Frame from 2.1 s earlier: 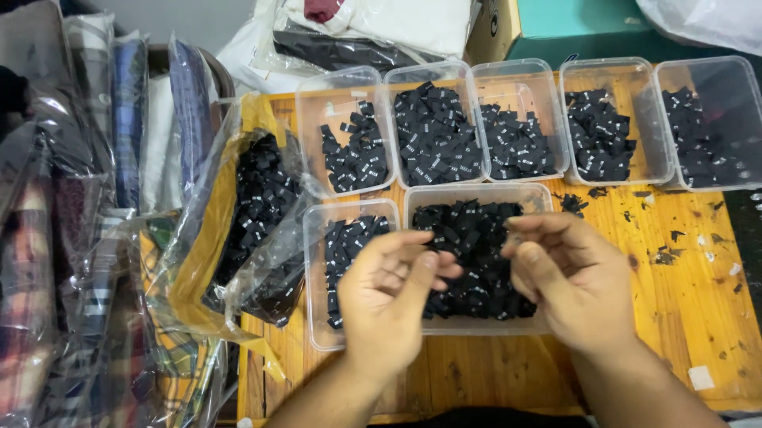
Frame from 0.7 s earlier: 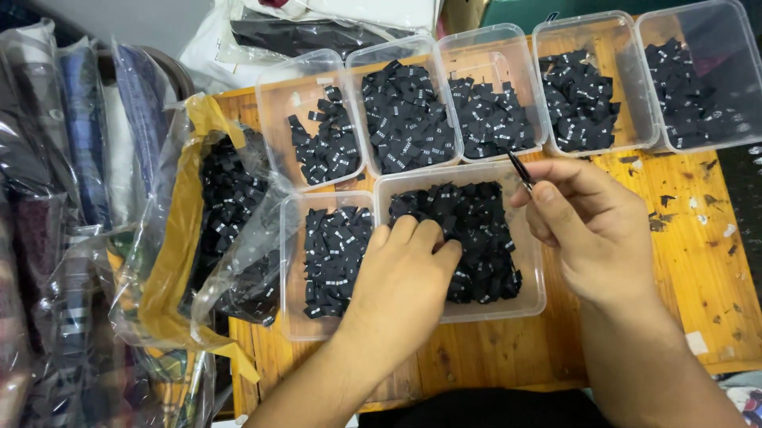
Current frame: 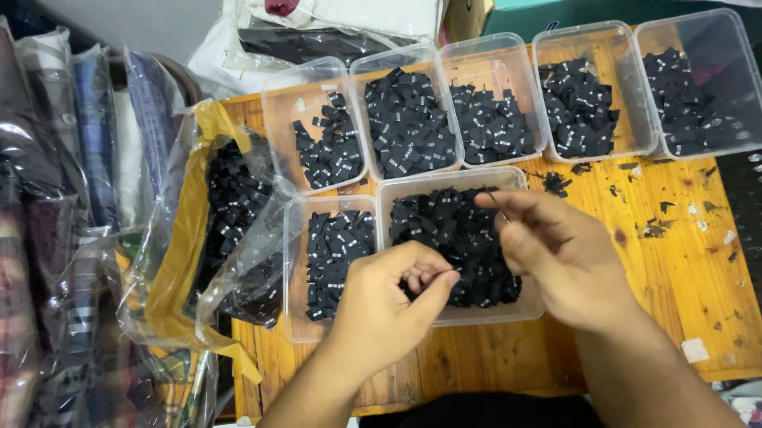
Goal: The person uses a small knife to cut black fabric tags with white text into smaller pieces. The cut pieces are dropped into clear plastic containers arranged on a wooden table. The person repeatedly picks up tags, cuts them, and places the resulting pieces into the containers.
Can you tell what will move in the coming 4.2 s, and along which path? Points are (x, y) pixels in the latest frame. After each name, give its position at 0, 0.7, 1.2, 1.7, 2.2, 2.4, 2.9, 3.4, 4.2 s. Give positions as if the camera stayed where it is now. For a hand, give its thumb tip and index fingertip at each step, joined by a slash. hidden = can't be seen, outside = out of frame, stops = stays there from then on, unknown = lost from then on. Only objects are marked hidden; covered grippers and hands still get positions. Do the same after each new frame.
black metal thread snips: (502, 214) (495, 258) (460, 338) (503, 267) (486, 280) (483, 277) (478, 267) (448, 290) (444, 299)
small black fabric tag: (455, 270) (443, 275) (422, 278) (415, 283) (426, 298) (427, 296) (429, 284) (411, 290) (403, 297)
left hand: (451, 274)/(452, 277) (436, 282)/(419, 251) (434, 300)/(401, 257) (418, 290)/(394, 274) (419, 308)/(403, 295) (425, 308)/(404, 285) (416, 289)/(414, 283) (408, 291)/(405, 293) (399, 296)/(402, 298)
right hand: (506, 233)/(489, 202) (455, 277)/(458, 270) (449, 304)/(440, 278) (461, 268)/(453, 263) (440, 295)/(441, 290) (438, 292)/(441, 290) (450, 276)/(437, 274) (452, 309)/(441, 284) (445, 319)/(433, 294)

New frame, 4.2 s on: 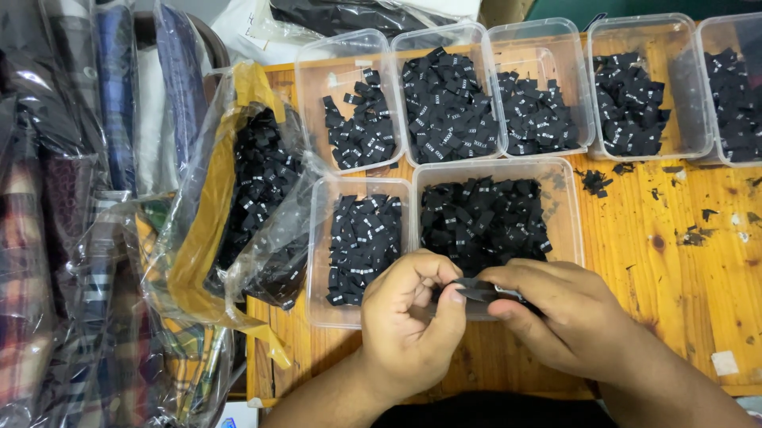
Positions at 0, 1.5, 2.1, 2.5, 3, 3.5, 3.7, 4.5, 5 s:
black metal thread snips: (494, 291) (532, 271) (532, 269) (534, 269) (533, 258) (529, 264) stops
small black fabric tag: (458, 285) (468, 261) (475, 276) (493, 285) (486, 281) (489, 285) (486, 284) (490, 292) (497, 295)
left hand: (455, 284)/(456, 287) (462, 275)/(461, 249) (465, 277)/(458, 267) (488, 290)/(490, 285) (478, 284)/(470, 272) (488, 292)/(477, 258) (486, 290)/(474, 254) (490, 298)/(473, 264) (490, 301)/(477, 263)
right hand: (497, 312)/(479, 285) (493, 289)/(489, 271) (485, 286)/(494, 288) (499, 290)/(507, 294) (497, 282)/(499, 282) (501, 288)/(506, 292) (497, 293)/(505, 300) (506, 291)/(508, 297) (501, 291)/(512, 300)

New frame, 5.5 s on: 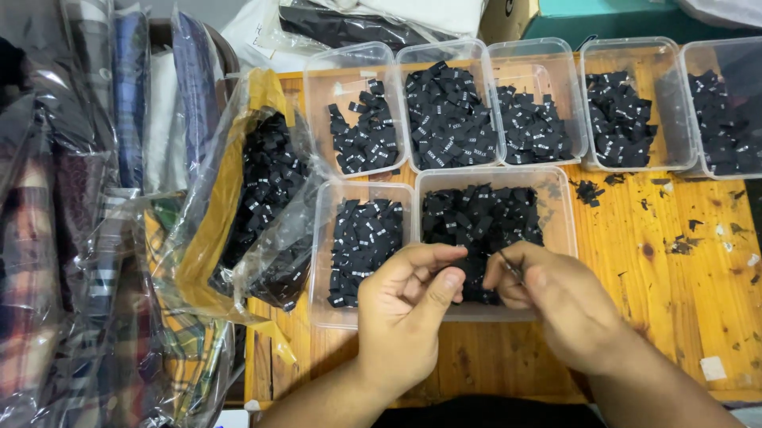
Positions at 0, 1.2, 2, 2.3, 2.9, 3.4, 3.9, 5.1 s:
black metal thread snips: (513, 267) (473, 274) (473, 278) (473, 278) (473, 278) (473, 278) (473, 279) (491, 261)
left hand: (457, 272)/(461, 254) (453, 275)/(456, 269) (454, 276)/(456, 271) (454, 279)/(456, 271) (455, 278)/(457, 272) (454, 279)/(456, 274) (456, 279)/(458, 277) (460, 276)/(465, 265)
right hand: (532, 271)/(489, 289) (485, 292)/(471, 295) (482, 296)/(470, 297) (483, 295)/(472, 296) (482, 296)/(469, 296) (481, 299)/(472, 297) (481, 297)/(474, 299) (501, 282)/(488, 280)

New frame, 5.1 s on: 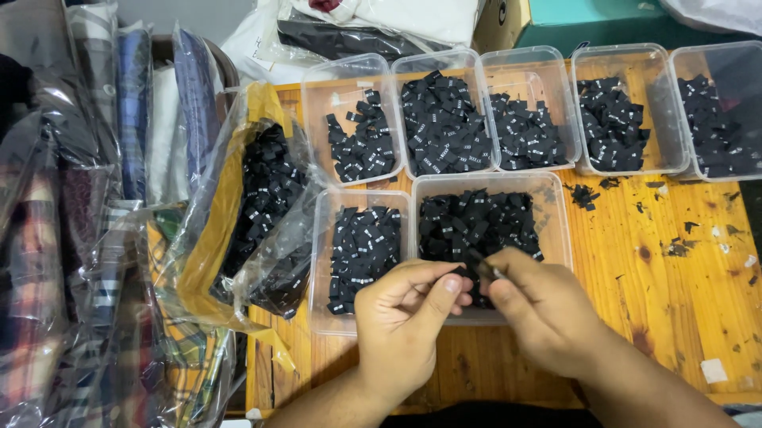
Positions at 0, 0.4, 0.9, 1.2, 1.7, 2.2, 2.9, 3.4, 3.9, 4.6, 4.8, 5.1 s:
black metal thread snips: (486, 266) (528, 267) (511, 235) (443, 215) (517, 210) (490, 231) (536, 255) (541, 263) (519, 271) (468, 289) stops
small black fabric tag: (463, 273) (478, 290) (478, 237) (407, 228) hidden hidden hidden hidden hidden hidden hidden hidden
small black fabric tag: hidden hidden hidden hidden hidden hidden (476, 287) (471, 293) (461, 279) (452, 288) stops
left hand: (454, 281)/(459, 271) (486, 303)/(470, 257) (330, 290)/(319, 260) (276, 310)/(276, 277) (288, 306)/(296, 276) (295, 299)/(303, 274) (483, 314)/(469, 272) (468, 304)/(466, 301) (448, 286)/(447, 278) (447, 293)/(447, 285) stops
right hand: (496, 287)/(484, 285) (493, 287)/(501, 296) (481, 245)/(483, 247) (421, 233)/(419, 229) (498, 221)/(486, 208) (486, 253)/(513, 246) (489, 293)/(489, 288) (485, 297)/(483, 282) (487, 289)/(477, 275) (476, 314)/(468, 294) (475, 313)/(468, 299) (475, 313)/(470, 302)

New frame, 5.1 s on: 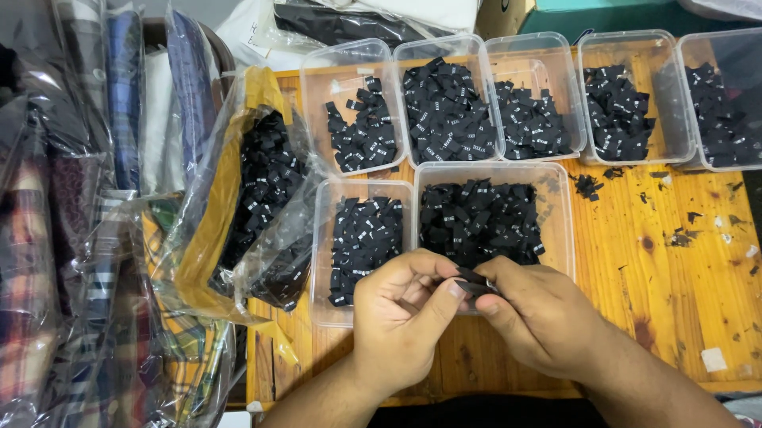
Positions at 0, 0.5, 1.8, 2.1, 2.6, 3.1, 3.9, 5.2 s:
black metal thread snips: (475, 282) (476, 282) (477, 283) (479, 282) (476, 283) (475, 284) (475, 283) (521, 261)
left hand: (457, 286)/(454, 276) (457, 284)/(456, 278) (455, 287)/(452, 281) (456, 288)/(455, 284) (454, 285)/(451, 279) (455, 287)/(452, 281) (457, 289)/(454, 286) (483, 290)/(467, 247)
right hand: (485, 304)/(479, 293) (483, 304)/(484, 296) (483, 303)/(474, 296) (485, 299)/(477, 292) (483, 303)/(478, 297) (484, 302)/(479, 298) (483, 305)/(481, 298) (486, 279)/(491, 280)

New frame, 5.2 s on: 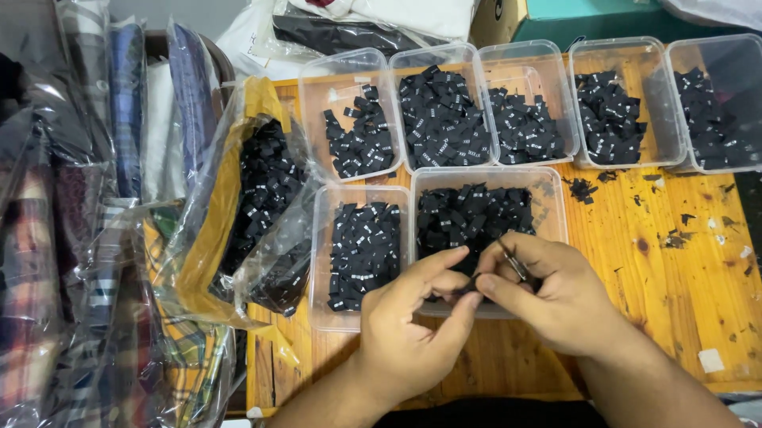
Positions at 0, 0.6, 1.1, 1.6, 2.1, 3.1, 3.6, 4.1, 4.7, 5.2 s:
black metal thread snips: (516, 263) (501, 242) (529, 262) (485, 276) (480, 285) (526, 247) (556, 204) (547, 205) (492, 241) (453, 223)
small black fabric tag: (470, 285) (459, 275) (450, 280) (457, 276) (456, 285) (443, 267) (409, 242) (416, 248) hidden hidden
left hand: (477, 292)/(460, 249) (459, 282)/(453, 281) (457, 285)/(456, 277) (447, 277)/(455, 275) (450, 286)/(454, 286) (442, 275)/(445, 248) (397, 252)/(410, 239) (411, 262)/(401, 234) (384, 244)/(378, 215) (382, 236)/(382, 216)
right hand: (481, 281)/(486, 282) (476, 269)/(469, 271) (500, 280)/(495, 266) (497, 293)/(481, 290) (483, 302)/(478, 296) (535, 258)/(518, 275) (573, 221)/(536, 234) (563, 224)/(525, 233) (486, 265)/(509, 256) (445, 266)/(479, 240)

